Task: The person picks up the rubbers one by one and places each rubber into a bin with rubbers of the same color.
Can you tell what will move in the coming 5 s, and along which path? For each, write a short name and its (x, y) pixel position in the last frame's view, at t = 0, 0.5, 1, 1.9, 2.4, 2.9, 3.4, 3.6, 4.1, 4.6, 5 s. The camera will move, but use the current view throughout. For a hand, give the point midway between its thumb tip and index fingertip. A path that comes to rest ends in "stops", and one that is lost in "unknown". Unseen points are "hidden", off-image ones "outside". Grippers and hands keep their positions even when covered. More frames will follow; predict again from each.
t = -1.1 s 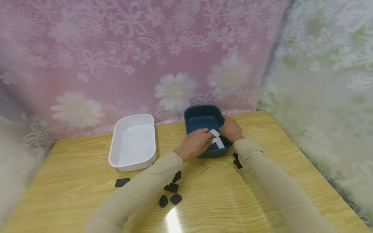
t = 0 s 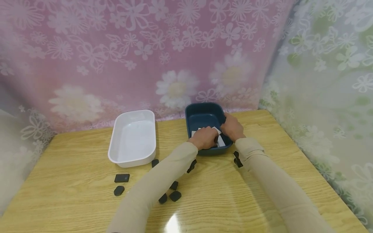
left hand: (220, 144) (207, 132) (199, 135) (179, 135) (151, 129) (124, 128) (120, 131) (119, 133) stops
right hand: (228, 119) (229, 119) (229, 119) (225, 117) (221, 113) (196, 116) (172, 125) (170, 126) (165, 134) (169, 176) (171, 183)

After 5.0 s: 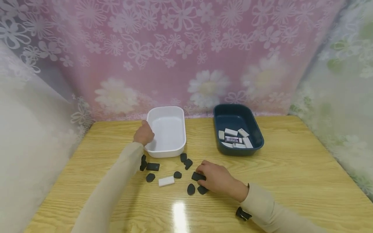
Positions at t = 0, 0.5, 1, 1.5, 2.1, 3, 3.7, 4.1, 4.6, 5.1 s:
black rectangular rubber: (198, 177) (198, 172) (179, 132) (167, 129) (166, 132) (169, 133) stops
black diamond-shaped rubber: (203, 190) (203, 190) (203, 190) (203, 190) (203, 190) (203, 190) (203, 189) (203, 189) (203, 189) (200, 178)
right hand: (201, 178) (200, 172) (182, 134) (170, 130) (171, 134) (180, 138) (202, 191) (203, 191) (202, 191) (201, 179)

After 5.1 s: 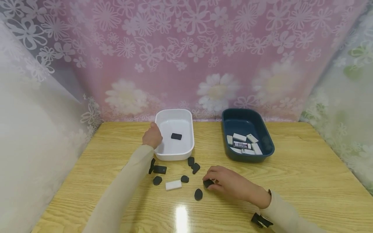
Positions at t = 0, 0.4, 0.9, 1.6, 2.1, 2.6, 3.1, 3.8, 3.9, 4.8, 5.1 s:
black diamond-shaped rubber: (208, 183) (197, 153) (176, 134) (170, 138) (170, 141) stops
black bottle-shaped rubber: (196, 168) (196, 168) (196, 168) (196, 168) (196, 168) (196, 168) (196, 168) (196, 170) (197, 170) (181, 136) (172, 134)
right hand: (209, 185) (199, 154) (178, 135) (172, 139) (173, 143) (174, 131) (196, 162) (199, 171) (199, 171) (183, 138) (175, 135)

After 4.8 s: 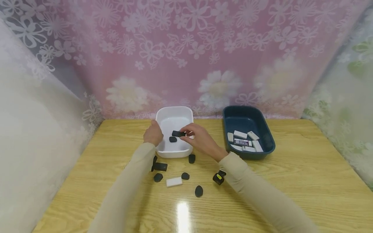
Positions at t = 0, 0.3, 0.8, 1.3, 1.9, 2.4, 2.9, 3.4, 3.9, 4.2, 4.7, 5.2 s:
black bottle-shaped rubber: (181, 134) (173, 132) (171, 131) (171, 136) stops
black rounded polygonal rubber: (192, 159) (192, 159) (192, 159) (192, 159) (192, 159) (192, 159) (192, 159) (193, 161) (197, 163) (199, 168) (177, 139) (175, 139)
right hand: (184, 136) (176, 132) (173, 133) (177, 137) (175, 127) (195, 141) (198, 161) (197, 160) (201, 164) (202, 168) (182, 141) (178, 141)

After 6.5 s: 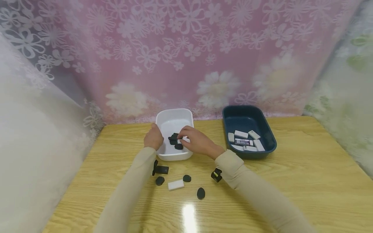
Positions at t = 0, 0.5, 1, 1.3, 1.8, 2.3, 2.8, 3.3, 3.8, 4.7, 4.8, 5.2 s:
black egg-shaped rubber: (201, 194) (201, 194) (201, 193) (201, 193) (195, 182) (180, 141) (180, 138) (180, 141) stops
right hand: (183, 141) (196, 167) (205, 196) (204, 195) (197, 182) (182, 142) (184, 139) (185, 141) (183, 143) (191, 178) stops

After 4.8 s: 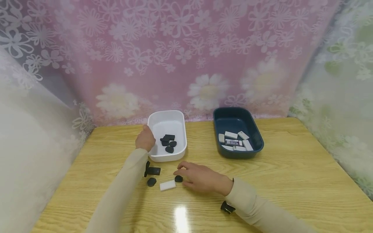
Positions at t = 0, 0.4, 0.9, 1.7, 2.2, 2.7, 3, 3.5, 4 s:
small round black rubber: (179, 179) (179, 179) (178, 178) (175, 135) hidden hidden hidden hidden (178, 139)
right hand: (182, 178) (182, 180) (180, 179) (177, 136) (180, 134) (179, 136) (177, 138) (171, 150) (167, 190)

